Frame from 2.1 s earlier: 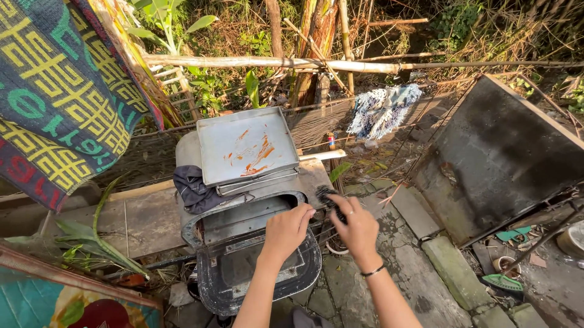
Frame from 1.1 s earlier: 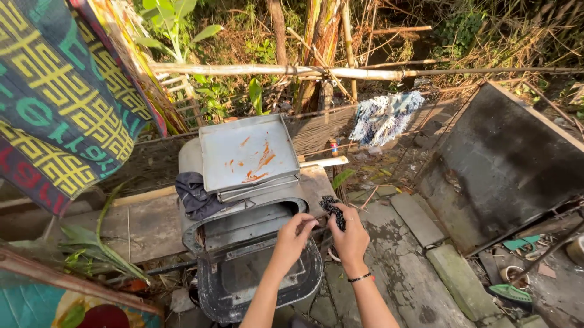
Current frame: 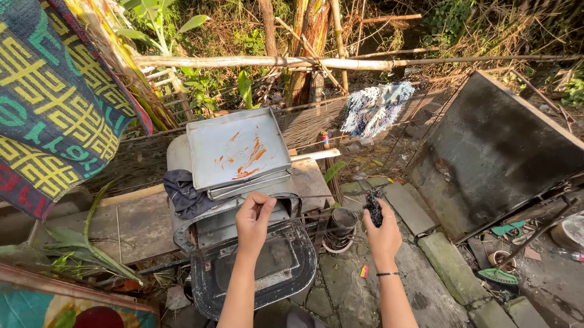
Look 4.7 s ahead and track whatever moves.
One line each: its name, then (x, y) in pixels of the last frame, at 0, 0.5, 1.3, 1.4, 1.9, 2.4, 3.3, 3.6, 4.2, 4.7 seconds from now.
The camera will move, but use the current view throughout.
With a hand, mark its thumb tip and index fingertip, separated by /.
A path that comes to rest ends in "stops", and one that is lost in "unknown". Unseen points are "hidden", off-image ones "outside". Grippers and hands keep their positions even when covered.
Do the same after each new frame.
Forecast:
dark steel wool scrubber: (374, 207) (389, 190) (377, 170) (373, 166) (371, 157) (332, 195) (311, 206) (326, 198) (324, 195) (300, 195)
thin wire oven rack: (315, 219) (316, 214) (302, 198) (301, 197) (317, 198) (294, 242) (274, 231) (281, 224) (276, 219) (268, 239)
left hand: (273, 200)/(270, 206) (251, 204)/(251, 207) (232, 218)/(233, 221) (230, 226)/(230, 229) (261, 234)/(262, 236) (319, 202)/(316, 203) (270, 206)/(270, 217) (255, 210)/(256, 222) (232, 216)/(237, 226) (280, 216)/(263, 203)
right hand: (366, 211)/(379, 200) (380, 188)/(394, 181) (365, 166)/(381, 165) (364, 163)/(375, 165) (363, 156)/(374, 151) (326, 199)/(333, 187) (312, 215)/(313, 201) (326, 207)/(325, 196) (327, 203)/(328, 193) (312, 204)/(306, 190)

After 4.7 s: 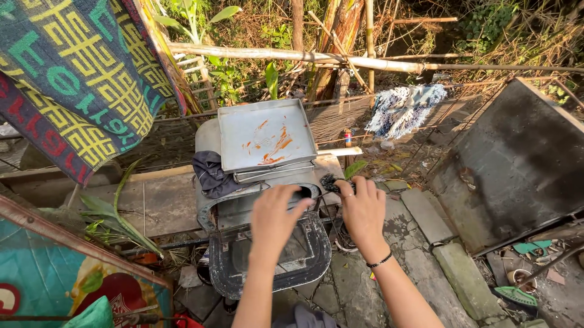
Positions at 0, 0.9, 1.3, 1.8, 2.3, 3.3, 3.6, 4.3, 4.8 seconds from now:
dark steel wool scrubber: (332, 184) (350, 184) (337, 190) (360, 202) (306, 209) (346, 200) (350, 196) (330, 206) (315, 213)
thin wire oven rack: (297, 223) (293, 223) (289, 224) (297, 212) (300, 217) (296, 215) (299, 214) (308, 202) (311, 203)
left hand: (311, 202)/(296, 189) (298, 199)/(297, 196) (296, 206)/(294, 202) (273, 195)/(272, 192) (295, 203)/(296, 199) (273, 201)/(275, 200) (273, 201)/(275, 201) (289, 198)/(292, 197) (281, 197)/(284, 195)
right hand: (343, 194)/(339, 180) (347, 187)/(351, 173) (337, 198)/(340, 186) (359, 207)/(361, 197) (311, 218)/(310, 204) (349, 207)/(350, 198) (353, 203)/(353, 193) (290, 234)/(288, 224) (315, 218)/(314, 207)

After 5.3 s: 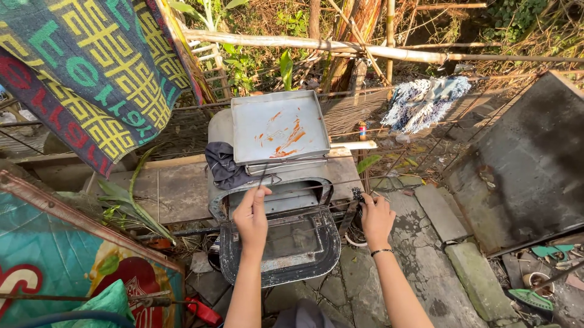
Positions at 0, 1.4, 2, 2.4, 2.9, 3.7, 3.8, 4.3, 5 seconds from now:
dark steel wool scrubber: (360, 197) (356, 220) (351, 238) (328, 230) (344, 226) (431, 226) (419, 218) (382, 184) (393, 186)
thin wire oven rack: (308, 193) (290, 221) (287, 237) (282, 245) (281, 238) (388, 210) (388, 184) (348, 143) (355, 160)
left hand: (263, 190)/(269, 191) (256, 197)/(256, 215) (224, 205)/(236, 209) (301, 251)/(289, 239) (298, 233)/(296, 237) (375, 195)/(366, 174) (384, 212)/(378, 191) (372, 199)/(369, 194) (370, 205)/(366, 196)
right hand: (363, 204)/(364, 194) (348, 229)/(347, 205) (345, 245)/(334, 231) (331, 238)/(320, 222) (349, 233)/(337, 215) (424, 217)/(431, 213) (414, 204)/(420, 202) (384, 171)/(387, 173) (395, 177)/(395, 178)

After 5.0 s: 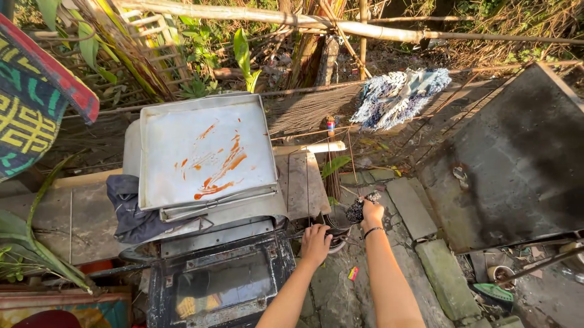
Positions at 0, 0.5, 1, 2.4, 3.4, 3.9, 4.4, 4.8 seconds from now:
dark steel wool scrubber: (361, 207) (376, 207) (290, 248) (265, 272) (256, 312) (266, 309) (292, 306) outside
thin wire oven rack: (317, 178) (326, 182) (331, 183) stops
thin wire oven rack: hidden hidden hidden (221, 270) (195, 298) (188, 316) outside outside
left hand: (333, 238)/(329, 226) (329, 247)/(325, 229) (258, 253)/(256, 240) (204, 280)/(200, 279) (223, 325)/(223, 299) (211, 302)/(217, 294) outside/(209, 327) outside
right hand: (364, 196)/(364, 197) (364, 203)/(371, 211) (292, 254)/(290, 237) (263, 282)/(263, 265) (253, 316)/(254, 299) (255, 307)/(256, 287) (274, 302)/(279, 294) outside/(256, 311)

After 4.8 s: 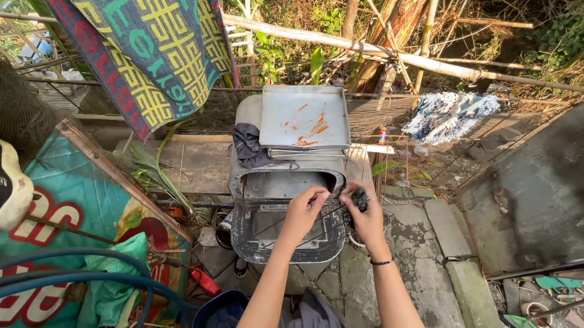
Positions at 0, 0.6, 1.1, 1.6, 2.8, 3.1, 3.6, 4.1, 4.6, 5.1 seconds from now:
dark steel wool scrubber: (359, 200) (344, 198) (338, 204) (342, 202) (367, 188) (374, 186) (362, 171) (369, 173) (370, 184) (359, 191)
thin wire oven rack: (301, 223) (298, 226) (299, 234) (304, 227) (312, 216) (309, 215) (316, 199) (313, 204) (321, 209) (315, 210)
left hand: (328, 197)/(326, 195) (328, 197)/(324, 198) (333, 206)/(327, 207) (319, 199)/(316, 200) (294, 193)/(291, 197) (277, 189)/(276, 196) (306, 183)/(297, 171) (330, 186)/(332, 178) (321, 196)/(324, 190) (318, 200)/(321, 198)
right hand: (343, 198)/(351, 184) (339, 202)/(356, 180) (341, 211)/(344, 195) (347, 209)/(348, 193) (369, 197)/(370, 184) (375, 191)/(379, 179) (368, 176)/(368, 163) (364, 175)/(368, 157) (373, 192)/(373, 175) (364, 198)/(360, 178)

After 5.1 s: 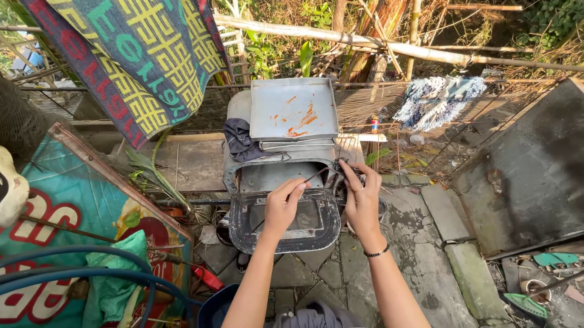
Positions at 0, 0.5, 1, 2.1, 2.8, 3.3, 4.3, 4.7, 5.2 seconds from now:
dark steel wool scrubber: (343, 175) (350, 165) (369, 167) (392, 142) (397, 134) (379, 154) (336, 149) (306, 159) (326, 162)
thin wire oven rack: (301, 196) (308, 188) (317, 184) (314, 172) (311, 176) (308, 174) (295, 166) (288, 185) (285, 181)
left hand: (304, 186)/(307, 184) (294, 178)/(296, 175) (271, 182)/(276, 179) (250, 188)/(259, 186) (231, 192)/(238, 188) (240, 189)/(248, 191) (268, 161)/(254, 147) (299, 160)/(295, 164) (289, 157)/(286, 165)
right hand: (348, 181)/(343, 161) (353, 173)/(352, 155) (372, 169)/(372, 152) (399, 140)/(412, 122) (398, 140)/(395, 127) (386, 151)/(394, 133) (335, 149)/(332, 145) (305, 170)/(303, 153) (329, 159)/(323, 148)

